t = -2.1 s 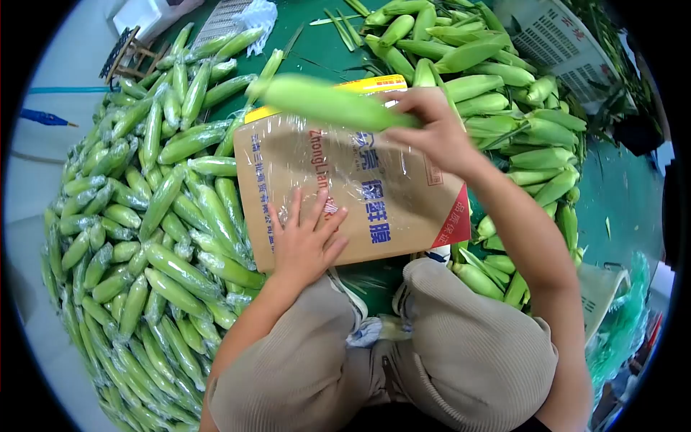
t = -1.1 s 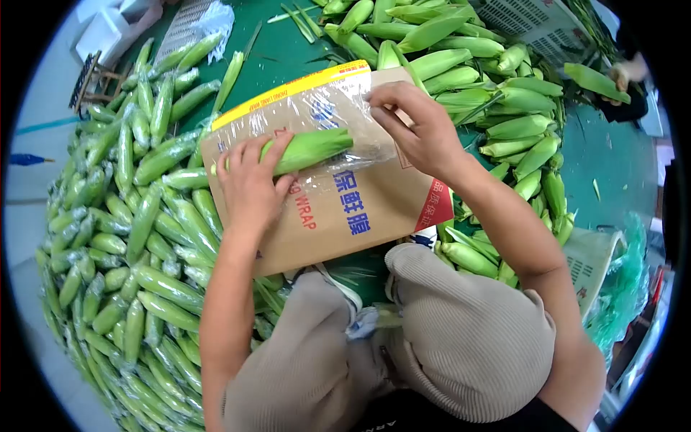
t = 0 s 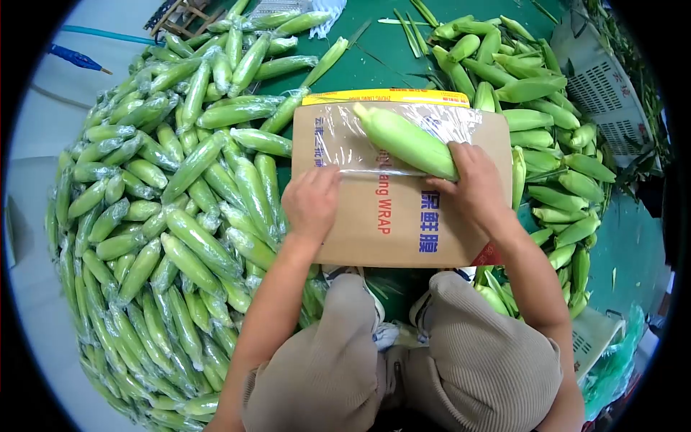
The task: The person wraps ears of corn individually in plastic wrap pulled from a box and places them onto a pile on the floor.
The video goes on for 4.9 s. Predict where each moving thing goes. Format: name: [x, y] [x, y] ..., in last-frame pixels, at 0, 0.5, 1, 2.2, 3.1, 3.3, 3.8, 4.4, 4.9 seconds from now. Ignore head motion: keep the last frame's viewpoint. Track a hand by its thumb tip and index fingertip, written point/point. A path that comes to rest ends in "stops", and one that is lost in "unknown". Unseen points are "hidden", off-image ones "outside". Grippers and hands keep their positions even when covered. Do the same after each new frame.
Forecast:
ear of corn in green husk: [408, 141] [388, 181] [409, 182] [319, 291] hidden hidden hidden hidden hidden
yellow roll of plastic wrap: [385, 97] [390, 98] [390, 92] [300, 120] [300, 120] [300, 120] hidden hidden hidden
left hand: [337, 173]/[335, 167] [373, 173]/[360, 151] [383, 184]/[407, 151] [271, 260]/[267, 247] [279, 421]/[313, 375] [355, 375]/[377, 327] [440, 417]/[475, 358] [411, 427]/[453, 382] outside/[440, 383]
right hand: [430, 181]/[445, 147] [418, 196]/[425, 150] [419, 197]/[422, 178] [363, 337]/[344, 289] [420, 362]/[410, 333] [458, 362]/[441, 331] [410, 398]/[381, 340] [424, 417]/[382, 370] [396, 422]/[356, 394]

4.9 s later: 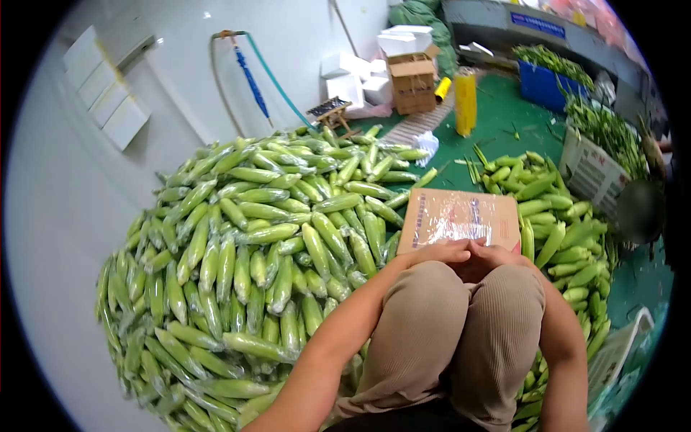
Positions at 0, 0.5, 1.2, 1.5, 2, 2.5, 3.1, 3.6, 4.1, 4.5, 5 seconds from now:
ear of corn in green husk: hidden hidden hidden hidden hidden hidden [532, 285] [505, 244] [472, 202] [458, 214] [456, 210]
left hand: [469, 257]/[483, 244] [473, 247]/[482, 226] [485, 269]/[492, 250] [498, 264]/[504, 240] [504, 265]/[511, 242] [504, 263]/[511, 242] [431, 289]/[439, 281] [447, 272]/[455, 276] [458, 196]/[459, 174] [449, 222]/[457, 202] [456, 217]/[458, 195]
right hand: [466, 241]/[440, 264] [459, 216]/[446, 233] [399, 275]/[385, 275] [426, 307]/[411, 299] [429, 313]/[416, 302] [439, 296]/[426, 287] [528, 281]/[531, 288] [503, 346]/[515, 338] [489, 219]/[482, 195] [495, 244]/[484, 225] [467, 222]/[468, 204]

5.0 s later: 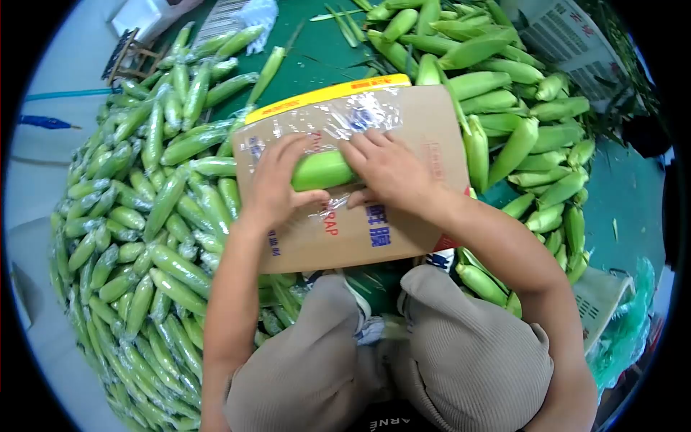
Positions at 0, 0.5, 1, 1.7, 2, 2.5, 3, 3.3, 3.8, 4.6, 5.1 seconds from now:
ear of corn in green husk: [322, 170] [340, 187] [322, 140] [385, 304] [363, 307] [224, 193] [175, 150] stops
ear of corn in green husk: [477, 151] [477, 151] [477, 151] [477, 151] [477, 151] [477, 151] [477, 151] [476, 147] [338, 108] [329, 134] [332, 130]
left hand: [325, 190]/[314, 141] [260, 214]/[260, 205] [318, 133]/[306, 102] [357, 333]/[363, 307] [331, 337]/[353, 279] [214, 200]/[230, 182] [312, 197]/[304, 173] [349, 220]/[352, 194] [311, 153]/[287, 117] [324, 169]/[327, 114] [276, 167]/[271, 161]
right hand: [353, 185]/[343, 149] [387, 205]/[361, 165] [333, 167]/[326, 117] [330, 179]/[308, 149] [389, 339]/[374, 299] [296, 264]/[268, 198] [486, 207]/[501, 198] [469, 177]/[492, 159] [387, 144]/[381, 92] [373, 142]/[375, 112] [372, 155]/[373, 122]

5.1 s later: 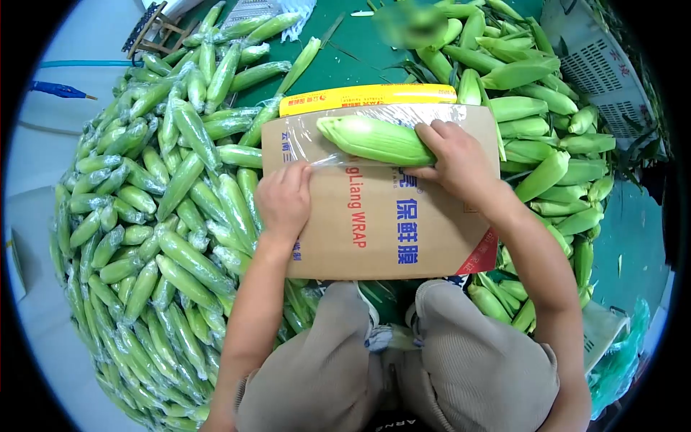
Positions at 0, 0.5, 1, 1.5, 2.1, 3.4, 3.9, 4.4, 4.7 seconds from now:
ear of corn in green husk: [378, 140] [372, 193] [396, 184] [400, 329] [265, 195] [157, 158] stops
ear of corn in green husk: [542, 176] [542, 176] [542, 176] [542, 176] [542, 176] [362, 156] [381, 157] [351, 144] [377, 162]
left hand: [309, 169]/[304, 162] [351, 184]/[332, 153] [356, 193]/[363, 153] [372, 355]/[386, 332] [335, 248]/[297, 192] [362, 176]/[364, 130] [357, 182]/[365, 133] [320, 201]/[303, 178] [294, 203]/[275, 190]
right hand: [413, 172]/[419, 137] [389, 204]/[404, 147] [385, 201]/[387, 169] [356, 187]/[338, 150] [315, 277]/[307, 204] [403, 177]/[388, 131] [478, 185]/[471, 175] [395, 173]/[402, 130] [422, 191]/[420, 150]

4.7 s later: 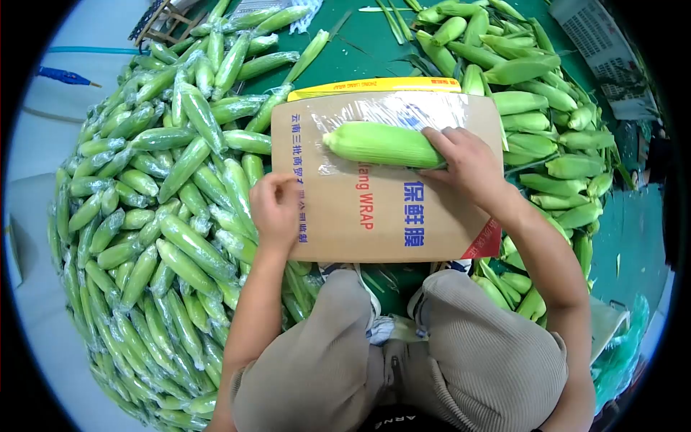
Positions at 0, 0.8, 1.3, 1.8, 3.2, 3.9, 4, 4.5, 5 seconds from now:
ear of corn in green husk: [385, 145] [377, 201] [352, 97] [419, 211] [193, 171] [201, 155] stops
ear of corn in green husk: [544, 223] [544, 223] [544, 223] [544, 223] [544, 223] [505, 125] [394, 128] [379, 142] [357, 153]
left hand: [302, 181]/[284, 169] [350, 223]/[335, 206] [378, 138]/[381, 99] [388, 231]/[396, 199] [213, 190]/[187, 181] [364, 170]/[343, 131] [382, 163]/[381, 109] [353, 170]/[358, 123] [339, 188]/[306, 148]
right hand: [429, 174]/[427, 134] [410, 230]/[403, 185] [387, 138]/[398, 99] [367, 173]/[347, 130] [502, 166]/[512, 151] [515, 161]/[529, 117] [429, 157]/[431, 121] [457, 195]/[442, 185] [395, 171]/[396, 132]

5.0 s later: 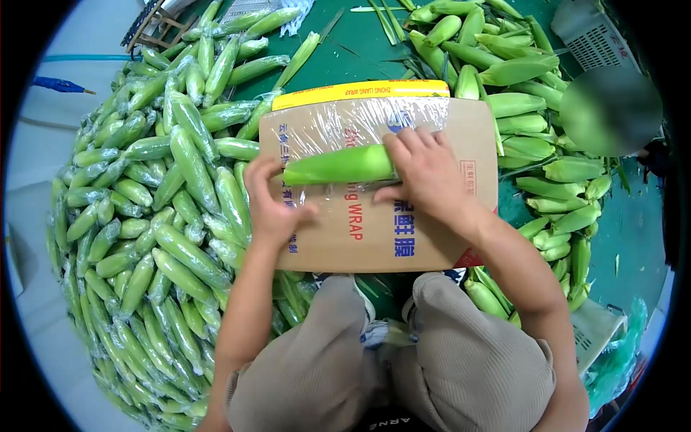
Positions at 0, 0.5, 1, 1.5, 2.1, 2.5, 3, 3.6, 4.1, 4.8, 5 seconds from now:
ear of corn in green husk: [343, 165] [365, 210] [340, 126] [405, 233] [238, 215] [202, 201] [163, 186] stops
ear of corn in green husk: [574, 170] [574, 170] [574, 170] [574, 170] [574, 170] [574, 170] [496, 121] [371, 132] [350, 138] [359, 202] [346, 136]
left hand: [327, 200]/[293, 160] [315, 225]/[315, 208] [361, 149]/[361, 110] [369, 261]/[381, 238] [276, 245]/[273, 194] [210, 189]/[190, 175] [335, 186]/[322, 155] [342, 162]/[347, 116] [311, 191]/[294, 152] [344, 221]/[332, 198] [334, 116]/[316, 92]
right hand: [384, 182]/[384, 142] [399, 233]/[387, 190] [375, 149]/[382, 114] [359, 172]/[337, 145] [298, 280]/[284, 231] [573, 175]/[571, 156] [509, 158]/[516, 115] [446, 178]/[435, 161] [395, 163]/[401, 126] [402, 223]/[401, 175] [377, 179]/[380, 115]

